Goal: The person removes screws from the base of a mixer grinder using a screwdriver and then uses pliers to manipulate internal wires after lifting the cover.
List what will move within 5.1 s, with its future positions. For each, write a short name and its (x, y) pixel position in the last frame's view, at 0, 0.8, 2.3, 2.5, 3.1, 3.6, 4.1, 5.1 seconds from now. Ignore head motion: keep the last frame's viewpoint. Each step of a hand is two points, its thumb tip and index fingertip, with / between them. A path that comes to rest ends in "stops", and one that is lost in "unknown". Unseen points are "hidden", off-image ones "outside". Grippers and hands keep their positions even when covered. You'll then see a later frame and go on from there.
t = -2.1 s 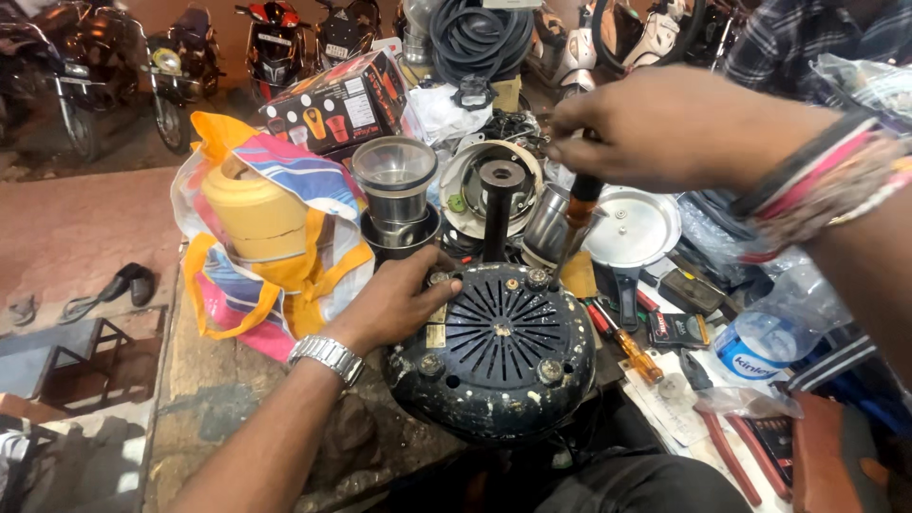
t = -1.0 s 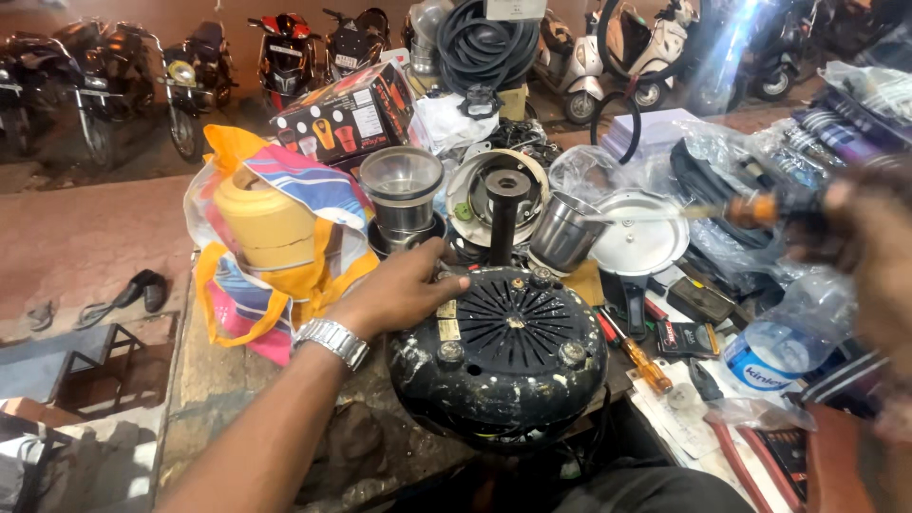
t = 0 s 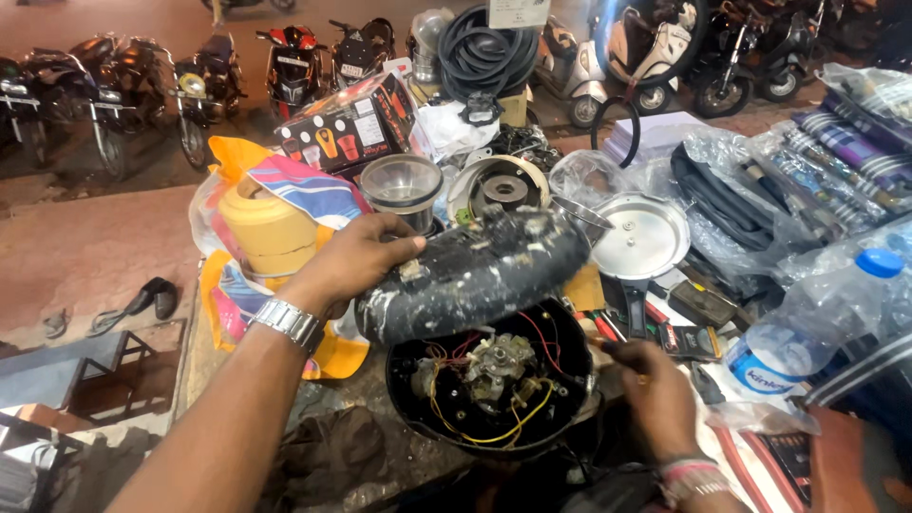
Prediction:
black vented mixer base cover: (473, 276) (469, 280) (473, 274) (467, 280) (464, 256) (469, 260) (463, 239) (466, 254)
left hand: (421, 247)/(416, 249) (420, 254)/(416, 256) (427, 247)/(426, 255) (425, 251)/(424, 258) (397, 255)/(420, 255) (403, 253)/(422, 252) (403, 228)/(415, 230) (397, 250)/(419, 245)
right hand: (626, 379)/(626, 365) (613, 388)/(607, 369) (498, 294)/(495, 273) (502, 301)/(498, 288) (504, 294)/(495, 282) (497, 298)/(499, 295) (504, 281)/(508, 267) (500, 278)/(497, 271)

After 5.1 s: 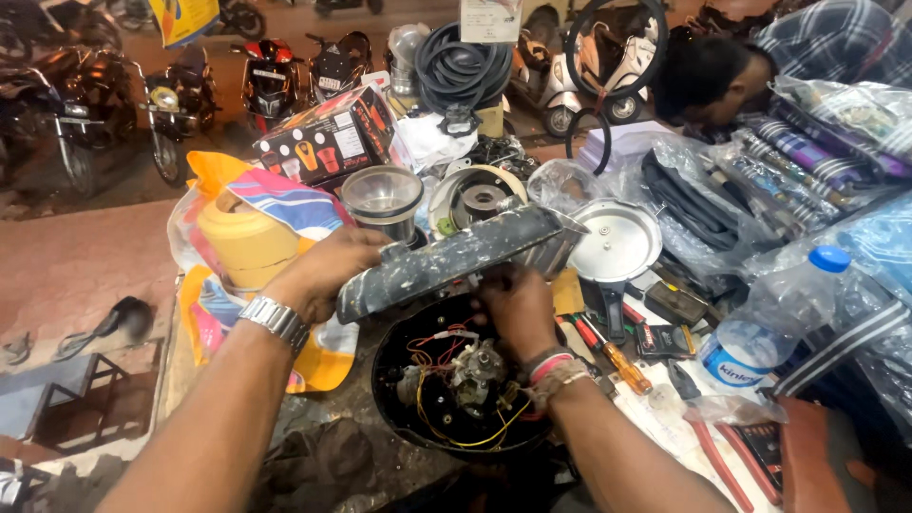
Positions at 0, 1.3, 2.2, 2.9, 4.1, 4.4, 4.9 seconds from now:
left hand: (381, 260)/(402, 255) (381, 258)/(407, 252) (395, 257)/(409, 261) (402, 251)/(413, 258) (382, 257)/(399, 255) (385, 252)/(397, 256) (391, 247)/(394, 256)

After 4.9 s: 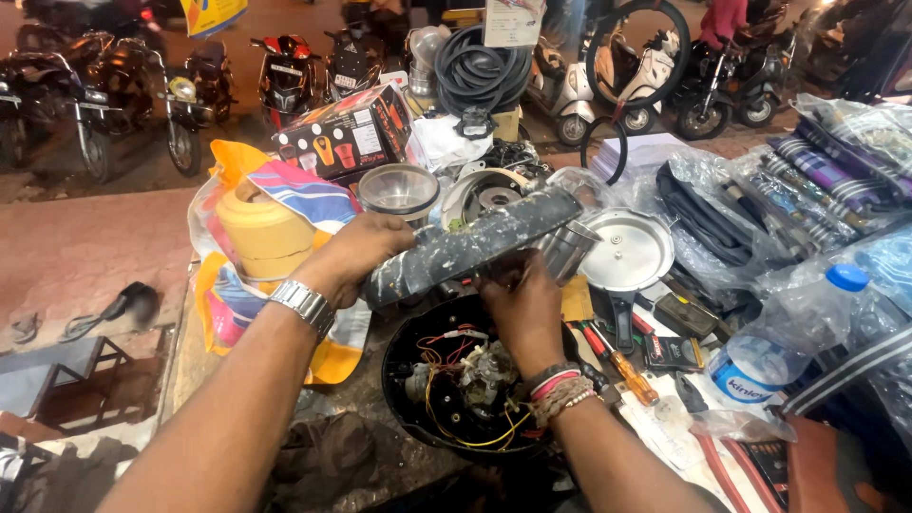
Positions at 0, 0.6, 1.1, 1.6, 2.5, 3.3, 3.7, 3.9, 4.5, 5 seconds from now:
black vented mixer base cover: (472, 247) (473, 259) (468, 249) (467, 257) (458, 262) (467, 262) (467, 259) (469, 261) (466, 263) (460, 254)
red-handled pliers: (725, 452) (725, 452) (725, 452) (725, 452) (709, 435) (742, 368) (575, 430) (549, 413) (526, 380) (567, 331)
right hand: (484, 281)/(503, 268) (487, 284)/(497, 281) (489, 269)/(487, 288) (552, 304)/(545, 300) (699, 468)/(706, 430) (745, 424)/(730, 402) (633, 427)/(603, 415) (564, 412)/(592, 396) (576, 395)/(586, 392) (614, 351)/(630, 353)

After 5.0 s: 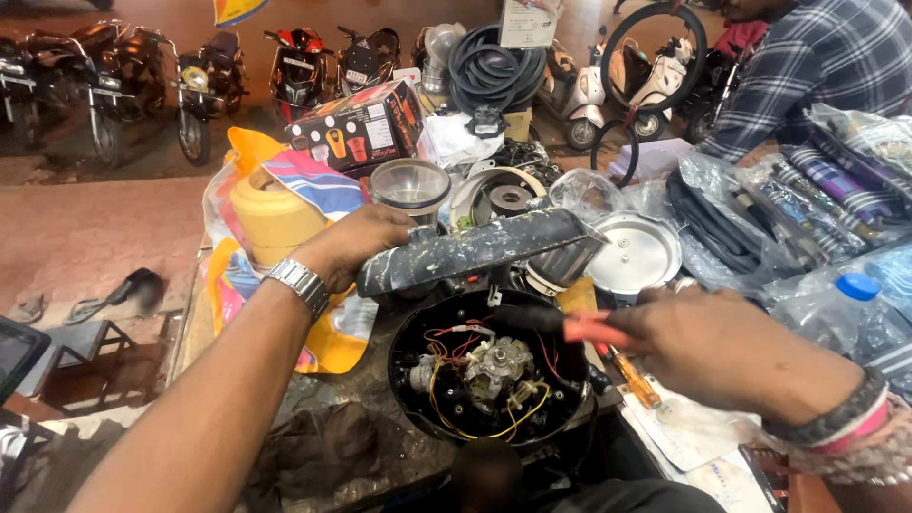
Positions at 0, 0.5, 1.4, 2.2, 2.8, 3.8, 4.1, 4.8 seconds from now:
black vented mixer base cover: (472, 251) (469, 249) (477, 250) (476, 242) (480, 246) (474, 211) (476, 191) (497, 159)
red-handled pliers: (579, 328) (577, 295) (564, 297) (586, 295) (568, 296) (616, 289) (606, 290) (611, 256)
left hand: (414, 239)/(425, 248) (408, 238)/(424, 243) (427, 226)/(434, 235) (424, 226)/(432, 234) (431, 225)/(437, 234) (410, 200)/(433, 198) (419, 176)/(432, 183) (426, 144)/(439, 160)
right hand: (623, 350)/(639, 352) (610, 335)/(587, 298) (574, 338)/(589, 323) (616, 340)/(629, 315) (583, 338)/(603, 324) (641, 322)/(643, 296) (629, 324)/(644, 306) (642, 303)/(642, 267)

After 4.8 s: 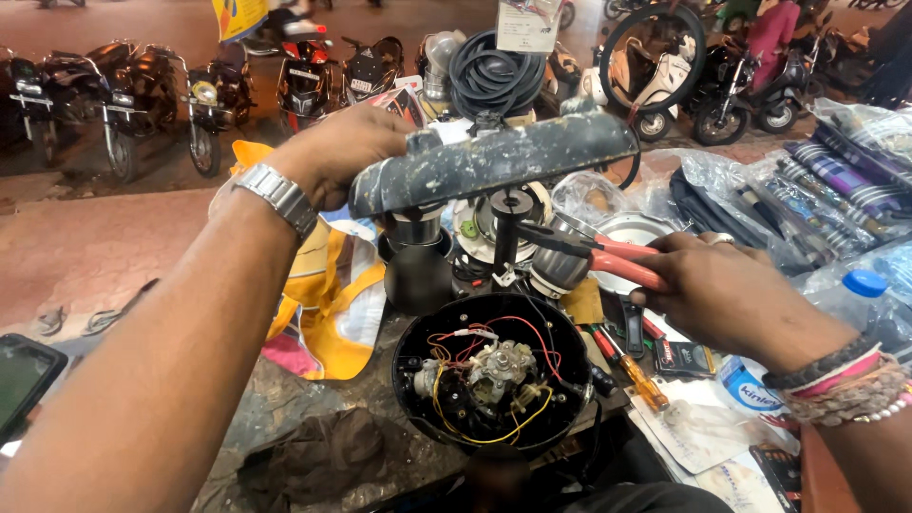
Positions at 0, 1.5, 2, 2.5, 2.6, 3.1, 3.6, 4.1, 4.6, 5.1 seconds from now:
black vented mixer base cover: (493, 161) (476, 232) (478, 246) (490, 205) (487, 211) (486, 238) (492, 248) (497, 243) (492, 237) (494, 217)
red-handled pliers: (604, 255) (581, 279) (586, 280) (559, 304) (561, 300) (590, 265) (596, 312) (592, 310) (592, 286) (554, 327)
left hand: (422, 148)/(436, 164) (416, 220)/(433, 222) (432, 217)/(435, 228) (425, 209)/(435, 216) (426, 212)/(437, 218) (434, 220)/(439, 230) (449, 218)/(451, 230) (449, 214)/(452, 224) (439, 214)/(445, 217) (434, 207)/(450, 206)
right hand: (642, 303)/(643, 266) (608, 320)/(603, 292) (607, 314)/(604, 295) (562, 345)/(591, 361) (566, 345)/(595, 353) (652, 287)/(628, 267) (632, 349)/(627, 345) (618, 351)/(633, 336) (619, 328)/(632, 307) (553, 345)/(551, 372)

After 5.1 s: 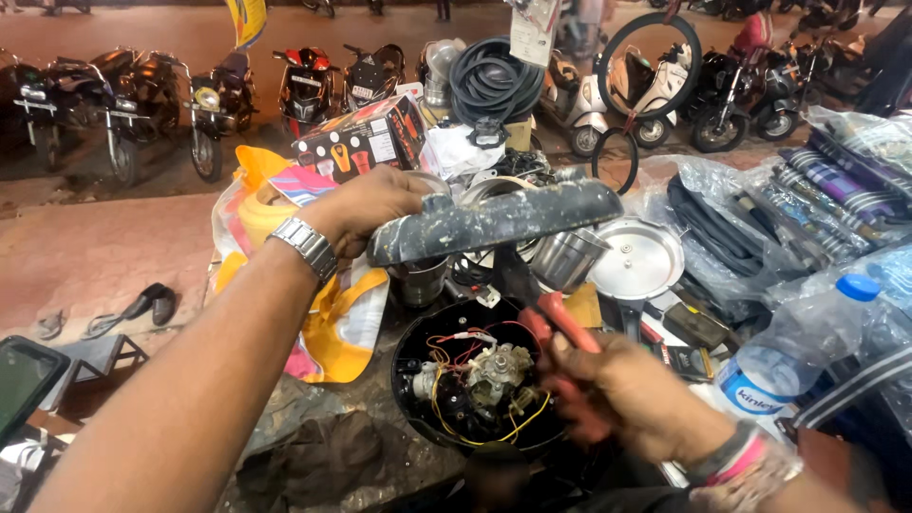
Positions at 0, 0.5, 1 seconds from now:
black vented mixer base cover: (494, 221) (491, 221) (401, 254)
red-handled pliers: (553, 331) (571, 334) (651, 349)
left hand: (435, 211)/(451, 210) (436, 204)/(449, 201) (356, 223)/(359, 219)
right hand: (552, 348)/(550, 375) (608, 391)/(596, 347) (658, 409)/(669, 367)

